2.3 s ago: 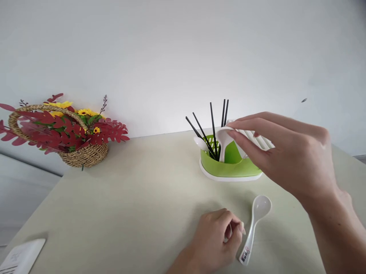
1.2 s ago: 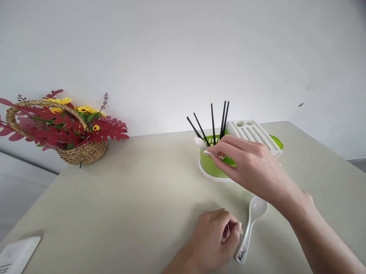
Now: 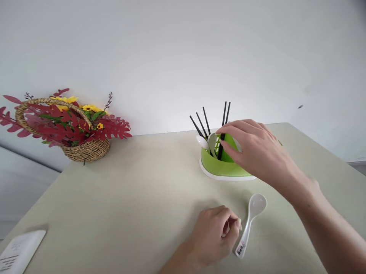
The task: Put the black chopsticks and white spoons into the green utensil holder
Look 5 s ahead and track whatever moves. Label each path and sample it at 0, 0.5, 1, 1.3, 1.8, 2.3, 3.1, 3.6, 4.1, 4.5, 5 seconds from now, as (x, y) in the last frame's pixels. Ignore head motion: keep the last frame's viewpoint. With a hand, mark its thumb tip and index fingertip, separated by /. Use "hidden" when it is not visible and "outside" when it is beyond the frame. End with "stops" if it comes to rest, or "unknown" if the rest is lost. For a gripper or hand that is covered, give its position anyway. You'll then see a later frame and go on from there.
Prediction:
white ceramic spoon: (212, 143) (212, 144) (214, 154) (219, 157) (208, 152) stops
white ceramic spoon: (251, 219) (251, 219) (251, 219) (251, 219) (251, 219) (251, 219) (252, 217) (281, 202) (252, 136) (233, 143) (225, 156)
right hand: (227, 139)/(216, 135) (219, 136)/(212, 136) (212, 152)/(215, 156) (214, 159)/(212, 155) (225, 164)/(218, 157) (274, 205)/(274, 197) (262, 201)/(262, 211) (311, 194)/(301, 201) (294, 139)/(289, 146) (252, 151)/(250, 153) (237, 163)/(233, 162)

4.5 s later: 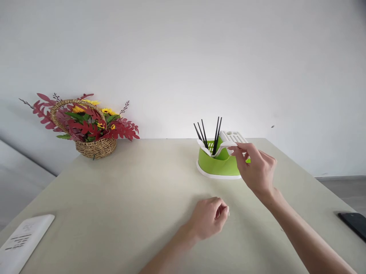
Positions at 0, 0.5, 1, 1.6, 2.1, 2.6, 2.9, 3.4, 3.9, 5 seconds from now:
green utensil holder: (224, 161) (224, 161) (224, 161) (227, 158) (245, 156) (261, 153) (265, 151) stops
bunch of black chopsticks: (209, 136) (209, 136) (209, 136) (209, 136) (231, 133) (250, 129) stops
white ceramic spoon: (224, 145) (218, 156) (220, 157) (265, 147) stops
right hand: (236, 147)/(235, 150) (227, 158)/(224, 157) (225, 160)/(225, 160) (227, 161)/(226, 150) (249, 160)/(250, 145) (268, 157)/(273, 141) (238, 183)/(231, 170) (211, 177)/(206, 168) stops

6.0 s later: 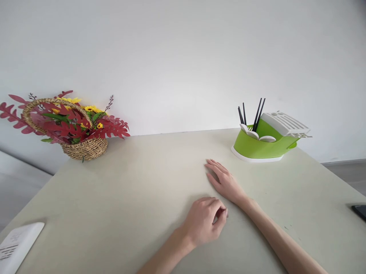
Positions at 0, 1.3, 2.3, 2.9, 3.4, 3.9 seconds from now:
right hand: (209, 175)/(205, 165) (209, 175)/(204, 166) (209, 174)/(205, 165) (232, 163)/(229, 163) (264, 160)/(265, 158) (264, 161)/(295, 149)

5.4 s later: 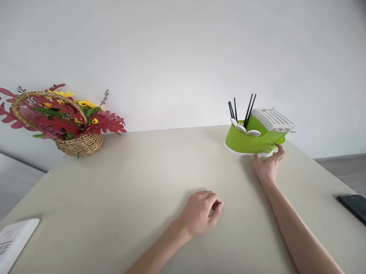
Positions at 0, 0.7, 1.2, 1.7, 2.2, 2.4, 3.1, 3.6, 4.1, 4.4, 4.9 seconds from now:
green utensil holder: (256, 138) (244, 138) (235, 138) (218, 142) (205, 149) (203, 152) (201, 158) stops
bunch of black chopsticks: (241, 112) (229, 113) (219, 113) (201, 117) (183, 127) (180, 131) (177, 135) stops
left hand: (219, 205)/(221, 212) (220, 205)/(221, 212) (219, 205)/(220, 212) (220, 205)/(221, 212) (220, 206)/(220, 211) (220, 206)/(220, 211) (220, 206)/(220, 212) (220, 206)/(220, 211) (221, 202)/(219, 208) (213, 192)/(209, 198) (146, 131)/(152, 141)

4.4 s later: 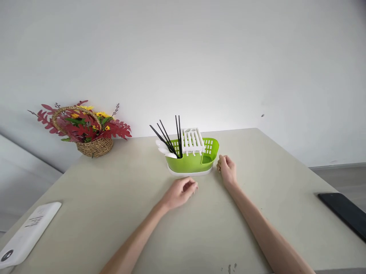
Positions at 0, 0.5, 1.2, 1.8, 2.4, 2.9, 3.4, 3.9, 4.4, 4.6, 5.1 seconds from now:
bunch of black chopsticks: (170, 139) (170, 139) (175, 134) (176, 137) (170, 125) (101, 164) (114, 196) (104, 207) (104, 213) stops
left hand: (198, 185)/(196, 192) (146, 136)/(151, 144) (178, 106)/(175, 111) (185, 120)/(185, 126) (163, 98)/(169, 112) (56, 136)/(72, 149) (109, 158)/(109, 167) (121, 165)/(120, 172) (126, 173)/(122, 179) (127, 173)/(124, 176) (130, 172)/(127, 169)
right hand: (220, 155)/(223, 163) (218, 155)/(220, 164) (218, 155)/(219, 164) (217, 155)/(218, 164) (215, 157)/(217, 166) (215, 157)/(217, 166) stops

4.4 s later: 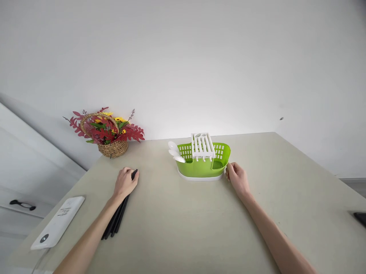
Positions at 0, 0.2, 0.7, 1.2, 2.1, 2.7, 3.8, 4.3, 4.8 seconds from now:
bunch of black chopsticks: (120, 209) (121, 206) (122, 209) (132, 189) stops
white ceramic spoon: (174, 153) (174, 153) (174, 153) (174, 153) (178, 153) (178, 149) (181, 143) (165, 132) (147, 163)
white ceramic spoon: (180, 159) (180, 159) (180, 159) (180, 159) (181, 157) (179, 154) (178, 150) (161, 142) (140, 168)
white ceramic spoon: (173, 146) (173, 146) (173, 146) (173, 146) hidden hidden (183, 140) (167, 130) (149, 160)
left hand: (139, 173)/(136, 178) (140, 173)/(138, 176) (143, 172)/(140, 169) (181, 160)/(175, 140) (181, 149)/(185, 150) (183, 145)/(185, 151) (179, 111)/(172, 127) (149, 107)/(154, 119) (151, 141)/(143, 151)

